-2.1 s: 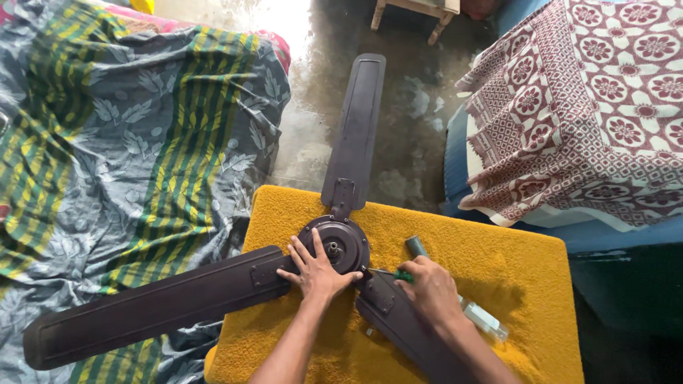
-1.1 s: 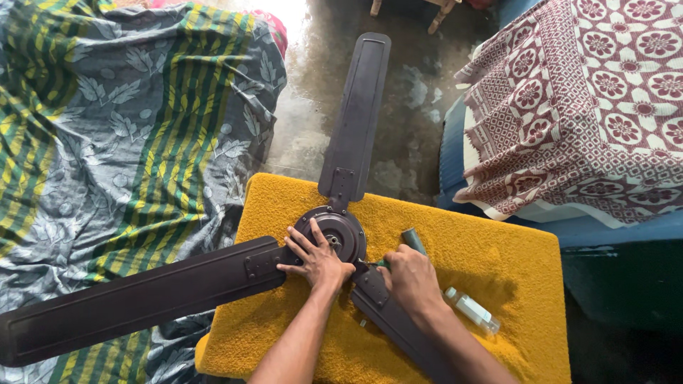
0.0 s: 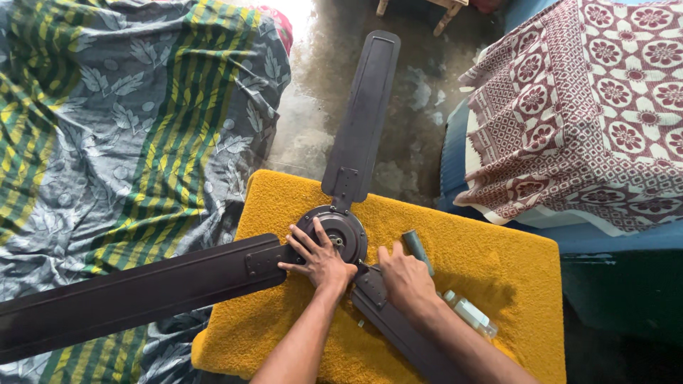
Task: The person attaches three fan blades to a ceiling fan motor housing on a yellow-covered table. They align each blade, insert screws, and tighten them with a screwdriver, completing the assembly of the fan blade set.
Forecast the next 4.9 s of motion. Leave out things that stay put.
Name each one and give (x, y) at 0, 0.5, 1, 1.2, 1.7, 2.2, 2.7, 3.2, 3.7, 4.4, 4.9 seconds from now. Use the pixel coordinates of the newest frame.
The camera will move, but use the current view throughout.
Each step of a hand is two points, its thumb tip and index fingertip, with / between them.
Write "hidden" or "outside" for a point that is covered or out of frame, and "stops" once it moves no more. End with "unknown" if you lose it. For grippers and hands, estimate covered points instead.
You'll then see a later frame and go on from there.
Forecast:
green-handled screwdriver: (381, 268) (376, 266) (378, 266) (379, 268) (378, 267) (376, 267) (378, 270) (382, 275) (385, 284) (383, 277) (381, 269)
right hand: (384, 276)/(391, 265) (392, 269)/(389, 260) (383, 268)/(392, 269) (384, 268)/(390, 261) (392, 273)/(389, 266) (388, 275)/(388, 271) (391, 280)/(394, 281) (384, 274)/(393, 284) (388, 291)/(386, 277) (380, 285)/(394, 278) (385, 267)/(395, 270)

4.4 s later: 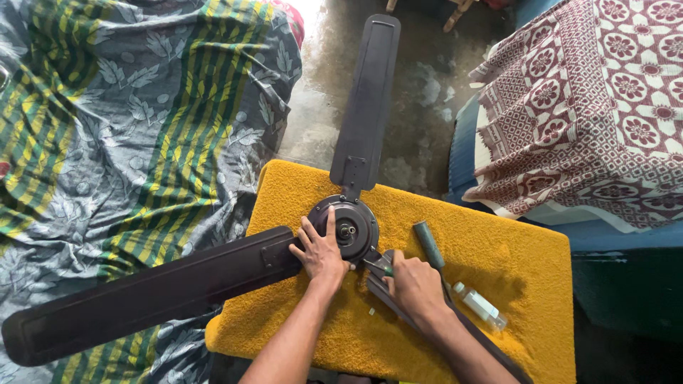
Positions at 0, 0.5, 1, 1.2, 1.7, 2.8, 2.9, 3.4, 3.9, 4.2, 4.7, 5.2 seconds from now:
dark three-blade ceiling fan: (345, 229) (344, 228) (344, 229) (344, 230) (344, 229) (345, 230) (344, 230) (345, 232) (346, 230) (345, 230) (348, 236) (360, 228)
green-handled screwdriver: (387, 270) (385, 262) (379, 262) (383, 262) (379, 261) (381, 264) (381, 267) (388, 267) (377, 266) (382, 266) (369, 315) (382, 313)
left hand: (350, 267)/(329, 206) (352, 265)/(327, 205) (352, 266)/(328, 207) (352, 267)/(328, 207) (351, 267)/(327, 207) (353, 267)/(330, 207) (353, 267)/(330, 207) (352, 267)/(329, 207) (352, 265)/(331, 208) (351, 265)/(330, 209) (350, 271)/(330, 213) (333, 270)/(318, 232)
right hand: (384, 278)/(399, 271) (390, 259)/(400, 263) (383, 267)/(401, 268) (387, 262)/(395, 261) (384, 265)/(399, 265) (396, 279)/(393, 269) (392, 281)/(393, 275) (391, 276)/(394, 265) (388, 283)/(389, 284) (387, 272)/(392, 275) (369, 309)/(376, 298) (382, 264)/(385, 252)

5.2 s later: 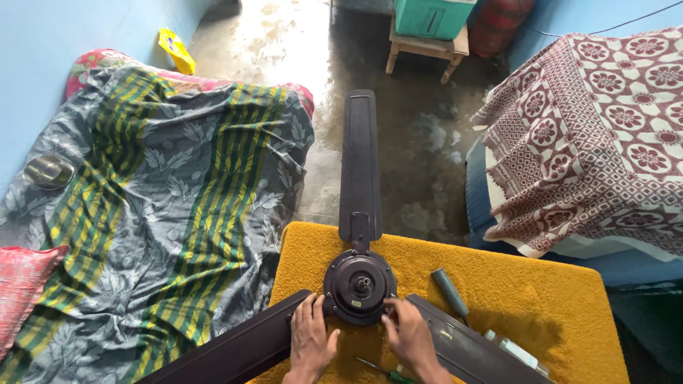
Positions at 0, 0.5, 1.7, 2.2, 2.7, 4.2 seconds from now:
dark three-blade ceiling fan: (361, 286) (355, 296) (351, 291) stops
green-handled screwdriver: (391, 374) (373, 383) (398, 269) (396, 267) (384, 268) (383, 272)
left hand: (338, 331)/(320, 294) (349, 321)/(333, 286) (374, 308)/(327, 257) (373, 308)/(327, 257) (368, 307)/(327, 259) (369, 314)/(331, 260)
right hand: (385, 320)/(388, 308) (377, 369)/(380, 361) (396, 275)/(401, 268) (390, 272)/(402, 269) stops

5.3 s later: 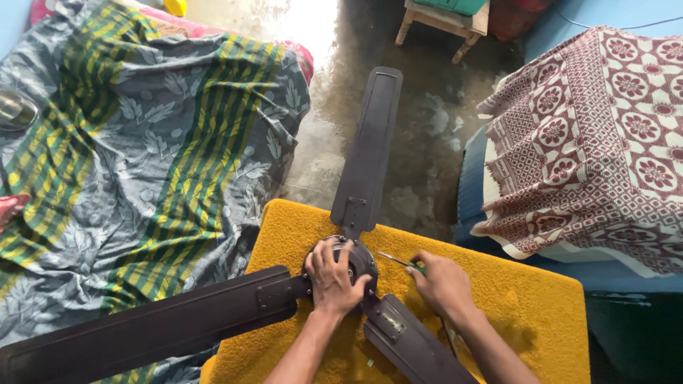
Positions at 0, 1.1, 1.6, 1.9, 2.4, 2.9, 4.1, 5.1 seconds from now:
green-handled screwdriver: (412, 266) (437, 317) (433, 321) (432, 321) (431, 323) (432, 324) (430, 322) (427, 320)
left hand: (368, 282)/(347, 244) (372, 263)/(367, 259) (370, 266)/(369, 257) (371, 266)/(370, 257) (372, 259)/(370, 256) (371, 263)/(369, 256) (371, 264)/(367, 258) (366, 265)/(361, 265)
right hand: (408, 271)/(414, 265) (441, 317)/(438, 313) (436, 320)/(433, 316) (437, 322)/(433, 319) (436, 322)/(431, 320) (437, 324)/(433, 322) (438, 322)/(433, 320) (435, 320)/(431, 317)

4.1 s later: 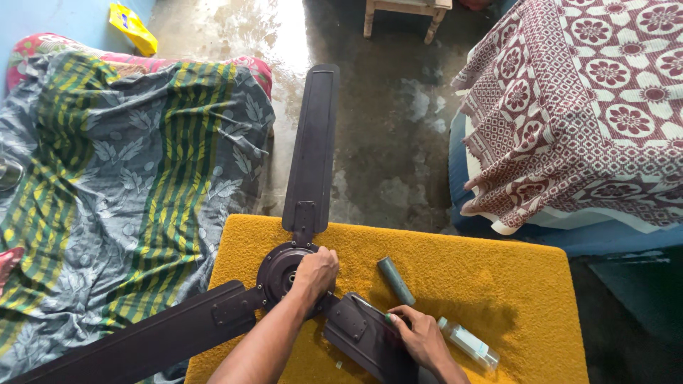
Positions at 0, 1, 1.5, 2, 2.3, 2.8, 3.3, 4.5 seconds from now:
green-handled screwdriver: (388, 317) (387, 315) (389, 314) (392, 320) (405, 304) (455, 308) (361, 324) (292, 330)
left hand: (332, 264)/(328, 259) (330, 266)/(325, 267) (328, 263)/(325, 268) (325, 262)/(322, 267) (359, 263)/(354, 262) (417, 270)/(408, 258) (277, 297)/(263, 266) (278, 306)/(254, 256)
right hand: (394, 316)/(394, 313) (393, 313)/(393, 311) (394, 314)/(394, 311) (399, 319)/(398, 316) (414, 312)/(409, 304) (453, 314)/(449, 307) (363, 330)/(367, 312) (290, 335)/(295, 322)

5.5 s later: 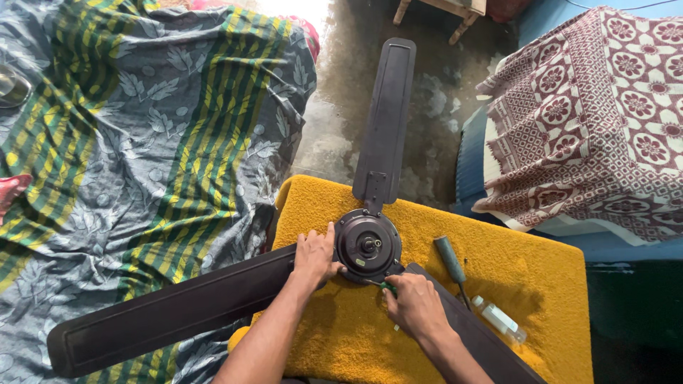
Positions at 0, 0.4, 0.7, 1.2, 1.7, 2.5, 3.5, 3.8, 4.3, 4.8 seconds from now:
green-handled screwdriver: (385, 285) (384, 284) (383, 284) (382, 282) (378, 286) (372, 286) (365, 289) (351, 284) (371, 286) (372, 284)
right hand: (388, 290)/(388, 279) (384, 290)/(386, 282) (384, 290)/(385, 280) (384, 289)/(386, 280) (379, 292)/(387, 296) (375, 294)/(375, 292) (373, 307)/(374, 303) (359, 301)/(362, 284) (370, 298)/(381, 285) (374, 285)/(379, 287)

